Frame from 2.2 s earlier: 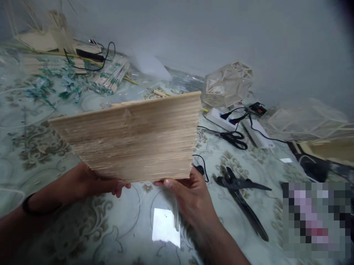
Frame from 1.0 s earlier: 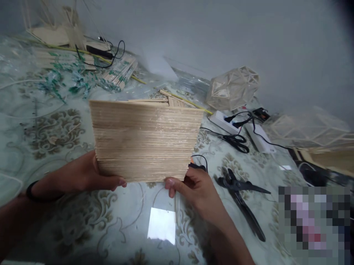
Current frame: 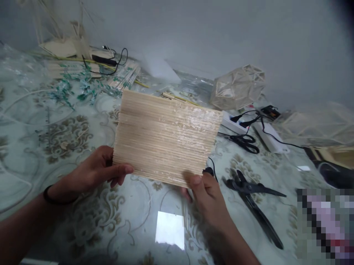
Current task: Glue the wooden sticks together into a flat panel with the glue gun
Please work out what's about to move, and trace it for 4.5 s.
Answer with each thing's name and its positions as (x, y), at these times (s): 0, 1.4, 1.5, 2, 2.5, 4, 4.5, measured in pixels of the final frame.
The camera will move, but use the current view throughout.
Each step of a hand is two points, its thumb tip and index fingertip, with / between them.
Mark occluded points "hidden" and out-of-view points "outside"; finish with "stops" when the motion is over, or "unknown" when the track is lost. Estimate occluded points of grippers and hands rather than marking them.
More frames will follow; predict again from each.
flat panel of wooden sticks: (165, 140) (166, 141) (166, 141) (167, 139) (150, 152) (130, 134) (129, 135)
black hot glue gun: (208, 172) (208, 172) (208, 172) (208, 172) (208, 172) (202, 183) (181, 192)
left hand: (133, 170)/(119, 186) (122, 172)/(118, 178) (126, 172)/(119, 178) (128, 171)/(119, 180) (130, 197)/(129, 184) (146, 181)/(132, 184) (150, 191)/(145, 177)
right hand: (192, 173)/(184, 199) (196, 170)/(197, 200) (194, 170)/(195, 200) (193, 170)/(186, 195) (203, 163)/(184, 168) (181, 187)/(177, 180) (160, 198)/(156, 182)

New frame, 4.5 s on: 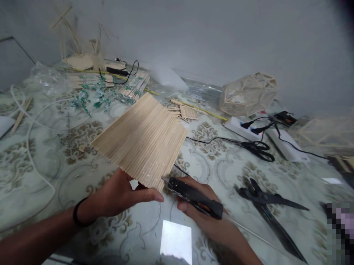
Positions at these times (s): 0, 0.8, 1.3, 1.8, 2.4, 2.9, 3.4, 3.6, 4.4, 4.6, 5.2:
flat panel of wooden sticks: (143, 140) (167, 153) (151, 151) (140, 144) (137, 140) (139, 141) (141, 140) (139, 140) (137, 143) stops
black hot glue gun: (194, 197) (185, 201) (192, 199) (196, 203) (196, 208) (195, 206) (194, 202) (193, 203) (193, 210) stops
left hand: (163, 194)/(158, 181) (151, 167)/(149, 191) (152, 188)/(140, 197) (158, 193)/(161, 186) (157, 190)/(149, 201) (158, 191)/(161, 184) (157, 190)/(161, 183) (158, 192)/(163, 185) (156, 186)/(154, 196) (156, 186)/(156, 189) (155, 185)/(152, 190)
right hand: (173, 202)/(168, 186) (166, 203)/(162, 190) (170, 199)/(166, 187) (172, 202)/(165, 187) (174, 201)/(167, 188) (174, 199)/(166, 187) (172, 195)/(164, 184) (172, 198)/(163, 184) (170, 205)/(163, 188) stops

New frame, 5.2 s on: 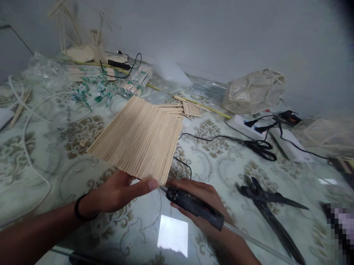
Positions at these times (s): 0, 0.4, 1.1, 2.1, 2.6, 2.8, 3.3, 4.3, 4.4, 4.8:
black hot glue gun: (195, 208) (194, 206) (193, 204) (191, 203) (191, 201) (191, 200) (191, 199) (193, 198) (194, 197) (196, 197)
left hand: (158, 181)/(154, 186) (158, 179)/(154, 185) (158, 181)/(154, 187) (158, 185)/(150, 194) (159, 183)/(142, 196) (159, 182)/(142, 197) (159, 183)/(141, 197) (158, 185)/(162, 178) stops
right hand: (173, 205)/(167, 185) (173, 204)/(168, 184) (172, 200)/(164, 185) (171, 198)/(162, 182) (172, 197)/(163, 183) (172, 196)/(162, 181) (173, 195)/(163, 182) (174, 193)/(165, 180) (174, 192)/(165, 180) (177, 188)/(167, 178)

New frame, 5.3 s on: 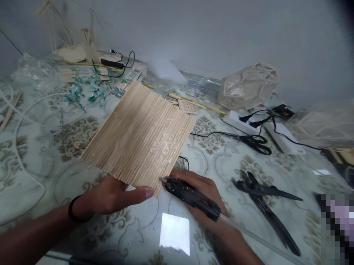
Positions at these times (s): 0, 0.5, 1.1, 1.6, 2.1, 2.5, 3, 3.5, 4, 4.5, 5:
flat panel of wooden sticks: (139, 137) (143, 144) (139, 146) (146, 152) (154, 152) (161, 152) (160, 155) (158, 159) (161, 176) (162, 175) (160, 157)
black hot glue gun: (192, 197) (205, 184) (202, 185) (213, 172) (236, 163) (207, 171) (187, 182) (180, 186) (199, 170) (209, 165) (211, 162)
left hand: (152, 190)/(158, 182) (152, 198)/(151, 194) (153, 198)/(154, 190) (157, 203)/(160, 196) unknown
right hand: (175, 188)/(165, 178) (183, 179)/(176, 167) (179, 181)/(169, 171) (187, 166)/(186, 158) (202, 156)/(203, 157) (189, 169)/(194, 172) (177, 182)/(174, 180) (176, 182)/(170, 182) (183, 176)/(177, 179) (194, 170)/(189, 169) (195, 167)/(192, 172)

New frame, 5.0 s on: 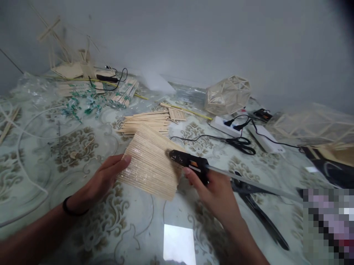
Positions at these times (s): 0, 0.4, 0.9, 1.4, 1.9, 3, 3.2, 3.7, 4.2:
flat panel of wooden sticks: (152, 162) (150, 156) (153, 160) (156, 154) (155, 153) (169, 144) (165, 147) (167, 148) (171, 142)
black hot glue gun: (190, 163) (181, 170) (201, 158) (191, 160) stops
left hand: (132, 157)/(139, 164) (128, 154)/(134, 160) (131, 154)/(127, 168) (124, 146)/(135, 160) (115, 144)/(137, 160) (127, 156)/(133, 162) (136, 171)/(142, 176) (121, 157)/(120, 165) (114, 144)/(118, 152)
right hand: (183, 169)/(183, 175) (180, 174)/(180, 181) (199, 154)/(198, 166) (198, 158)/(189, 172) (181, 169)/(175, 186) (191, 160)/(183, 172) (187, 163)/(180, 173) (189, 162)/(180, 171) (194, 155)/(182, 161)

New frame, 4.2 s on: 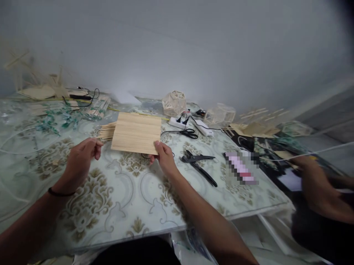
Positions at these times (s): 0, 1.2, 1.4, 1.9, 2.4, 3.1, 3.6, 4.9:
flat panel of wooden sticks: (137, 133) (134, 136) (135, 137) (143, 131) (123, 185) (113, 192) stops
single thin wooden stick: hidden hidden hidden hidden hidden hidden (109, 152) (118, 163)
left hand: (98, 140)/(101, 146) (96, 148)/(93, 152) (97, 147)/(93, 150) (93, 143)/(89, 146) (83, 137)/(81, 139) (76, 137)/(74, 150) (97, 149)/(99, 144) (103, 176)/(103, 166)
right hand: (154, 141)/(149, 148) (153, 141)/(150, 151) (152, 142)/(150, 152) (158, 139)/(154, 144) (138, 157)/(143, 168) (120, 141)/(119, 136) (114, 154)/(115, 151) (135, 167)/(130, 160)

